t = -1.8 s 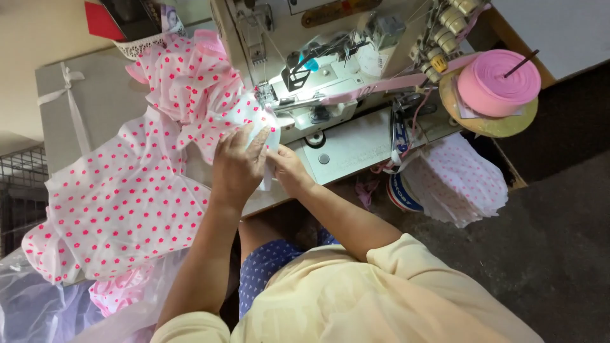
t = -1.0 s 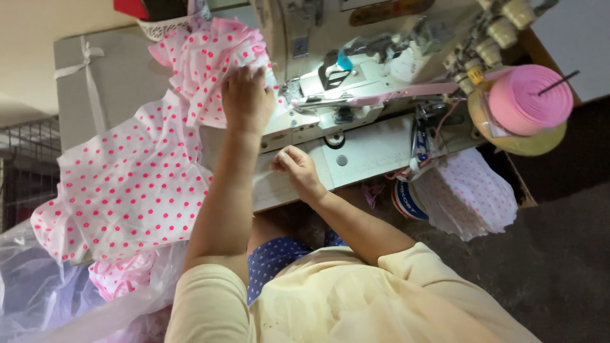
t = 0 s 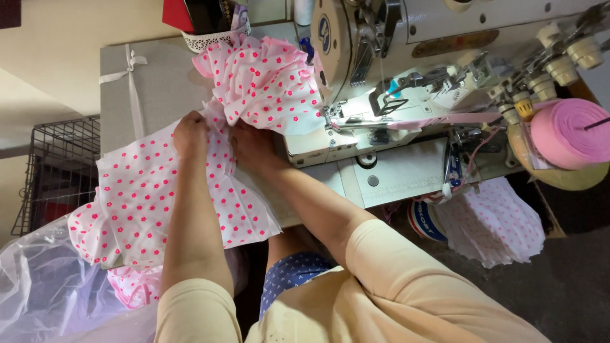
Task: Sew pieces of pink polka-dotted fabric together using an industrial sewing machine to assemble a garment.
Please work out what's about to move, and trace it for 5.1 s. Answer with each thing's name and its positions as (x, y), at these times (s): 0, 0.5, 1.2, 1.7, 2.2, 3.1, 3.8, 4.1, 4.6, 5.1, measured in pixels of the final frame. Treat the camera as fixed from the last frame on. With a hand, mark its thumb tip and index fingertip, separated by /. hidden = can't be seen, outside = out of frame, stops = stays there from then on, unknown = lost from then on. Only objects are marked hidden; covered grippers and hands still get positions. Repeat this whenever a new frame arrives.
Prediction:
pink polka-dot fabric piece: (170, 189) (205, 183) (285, 179) (305, 179) (311, 159) (291, 126) (286, 114) stops
pink polka-dot fabric piece: hidden (217, 197) (217, 197) (217, 197) (217, 197) (217, 197) (211, 194) (212, 202) (169, 197) (189, 179)
left hand: (204, 128)/(205, 126) (186, 180)/(185, 168) (332, 158)/(324, 133) (334, 146)/(337, 135) (305, 201)/(312, 194) (324, 141)/(320, 119) (256, 164)/(249, 151) (197, 195)/(206, 191) (208, 142)/(197, 136) (227, 206)/(228, 201)
right hand: (227, 138)/(226, 132) (286, 215)/(259, 219) (320, 182)/(312, 183) (322, 182)/(321, 185) (335, 159)/(336, 166) (322, 152)/(320, 158) (317, 168)/(311, 174) (253, 216)/(251, 212) (225, 130)/(218, 120) (228, 129)/(215, 125)

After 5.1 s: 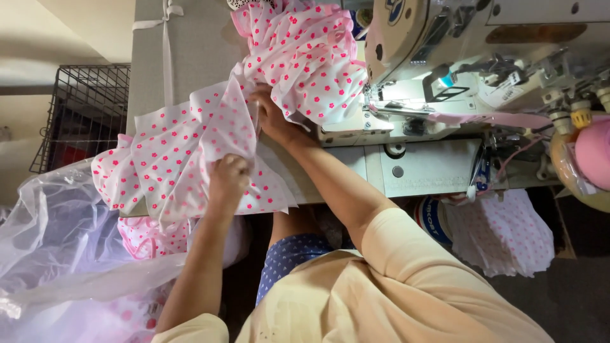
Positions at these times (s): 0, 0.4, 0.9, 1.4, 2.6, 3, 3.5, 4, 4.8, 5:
pink polka-dot fabric piece: (214, 148) (215, 200) (318, 185) (339, 180) (350, 172) (364, 161) (373, 167) (357, 119) (333, 103) (333, 103)
pink polka-dot fabric piece: hidden (229, 183) (229, 183) (229, 183) (229, 183) (229, 183) (229, 183) (229, 183) (229, 183) (208, 173)
left hand: (248, 181)/(249, 176) (158, 209)/(145, 199) (260, 116)/(259, 104) (349, 145)/(355, 130) (350, 94)/(340, 73) (319, 198)/(320, 195) (317, 197)/(328, 192) (359, 135)/(363, 117) (235, 96)/(233, 97) (245, 118)/(244, 115)
right hand: (258, 103)/(247, 96) (263, 154)/(263, 157) (360, 130)/(368, 132) (342, 166)/(340, 152) (357, 153)/(359, 155) (376, 166)/(364, 155) (378, 168)/(372, 166) (363, 144)/(363, 147) (311, 173)/(312, 169) (278, 159)/(276, 155)

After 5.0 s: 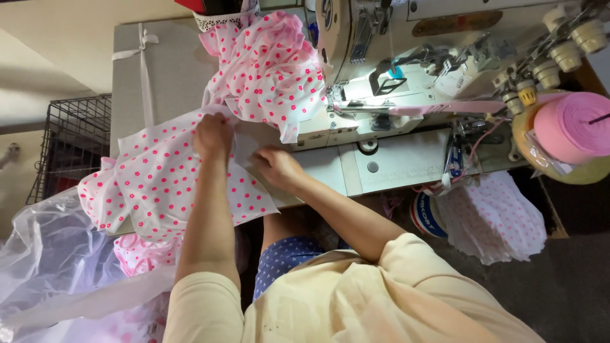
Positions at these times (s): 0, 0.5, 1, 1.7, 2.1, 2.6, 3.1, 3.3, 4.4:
pink polka-dot fabric piece: (181, 176) (275, 169) (286, 177) (309, 162) (318, 152) (314, 159) (310, 124) (295, 109) (290, 127)
left hand: (224, 127)/(223, 125) (316, 141)/(323, 129) (332, 148)/(334, 123) (311, 98)/(309, 87) (307, 181)/(308, 171) (280, 189)/(283, 176) (283, 95)/(288, 96) (322, 117)/(320, 101) (267, 105)/(244, 85)
right hand: (255, 161)/(254, 158) (331, 148)/(304, 150) (315, 205)/(312, 205) (325, 161)/(323, 165) (333, 148)/(333, 145) (335, 170)/(335, 161) (330, 148)/(330, 145) (321, 140)/(319, 141) (323, 175)/(322, 173)

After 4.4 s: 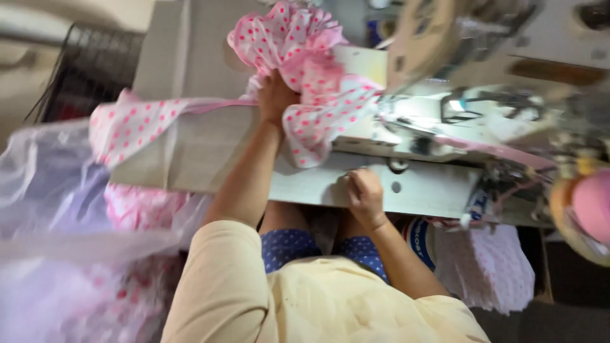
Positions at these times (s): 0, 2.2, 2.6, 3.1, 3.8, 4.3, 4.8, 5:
pink polka-dot fabric piece: (324, 119) (332, 99) stops
stack of polka-dot fabric pieces: (488, 265) (506, 262) (516, 299) (265, 179) (235, 172) (236, 159) (240, 149) (198, 161)
left hand: (308, 90)/(291, 62) (302, 178)/(307, 159) (366, 240)/(381, 226) (233, 200)/(245, 185) (196, 205)/(222, 179) (199, 200)/(227, 177) (241, 194)/(223, 162) (204, 203)/(143, 153)
right hand: (348, 180)/(347, 178) (516, 265)/(522, 259) (528, 326)/(523, 307) (303, 162)/(310, 126) (274, 235)/(254, 215) (247, 220)/(243, 181) (261, 172)/(261, 157) (248, 147)/(230, 139)

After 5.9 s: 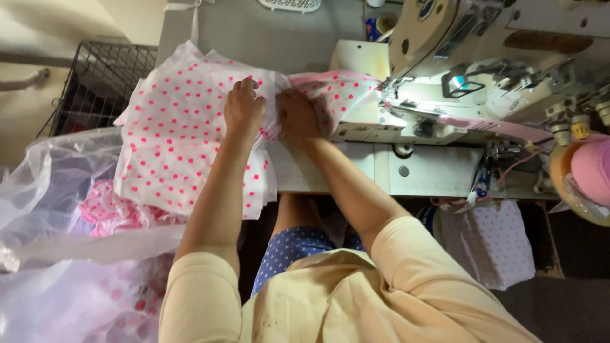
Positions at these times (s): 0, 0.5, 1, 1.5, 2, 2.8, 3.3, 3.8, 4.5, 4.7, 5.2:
stack of polka-dot fabric pieces: (191, 133) (198, 129) (202, 138) stops
pink polka-dot fabric piece: hidden hidden (208, 124) (207, 108) (315, 145) (340, 155) (355, 149) (377, 128) (360, 100) (346, 89) (355, 68)
left hand: (256, 102)/(254, 94) (260, 89)/(258, 83) (252, 84)/(254, 84) (234, 83)/(232, 80) (371, 132)/(381, 116) (389, 133)/(395, 112) (385, 127)/(393, 120) (333, 129)/(336, 134) (378, 115)/(377, 89) (373, 98)/(362, 70) (254, 87)/(256, 84)
right hand: (278, 109)/(275, 97) (278, 105)/(274, 91) (282, 107)/(272, 94) (248, 137)/(252, 118) (355, 178)/(352, 184) (358, 175)/(362, 177) (358, 163)/(352, 166) (384, 140)/(382, 139) (369, 137)/(365, 139) (372, 138)/(363, 143) (291, 126)/(292, 107)

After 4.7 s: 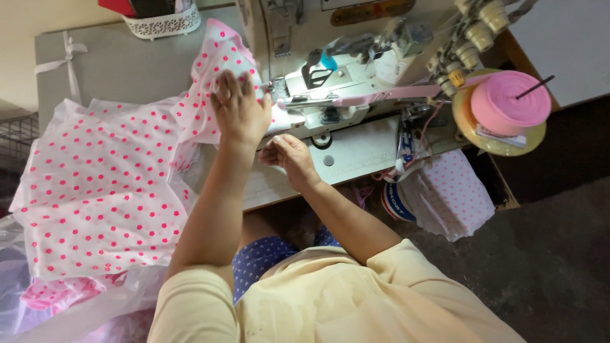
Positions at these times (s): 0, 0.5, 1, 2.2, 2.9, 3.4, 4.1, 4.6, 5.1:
pink polka-dot fabric piece: (221, 100) (213, 71) stops
pink polka-dot fabric piece: (105, 189) (105, 189) (100, 181) (108, 162) (229, 174) (233, 174) (257, 149) (239, 115) (231, 107)
left hand: (266, 97)/(245, 74) (151, 120)/(154, 115) (156, 127)/(158, 120) (82, 140)/(83, 139) (269, 136)/(270, 120) (281, 130)/(275, 106) (266, 174)/(265, 166) (265, 132)/(275, 117) (264, 106)/(251, 82)
right hand: (274, 137)/(267, 145) (197, 149)/(189, 131) (188, 140)/(182, 125) (161, 130)/(159, 110) (285, 154)/(277, 160) (273, 161)/(265, 157) (292, 140)/(289, 146) (266, 139)/(268, 139) (272, 137)/(270, 142)

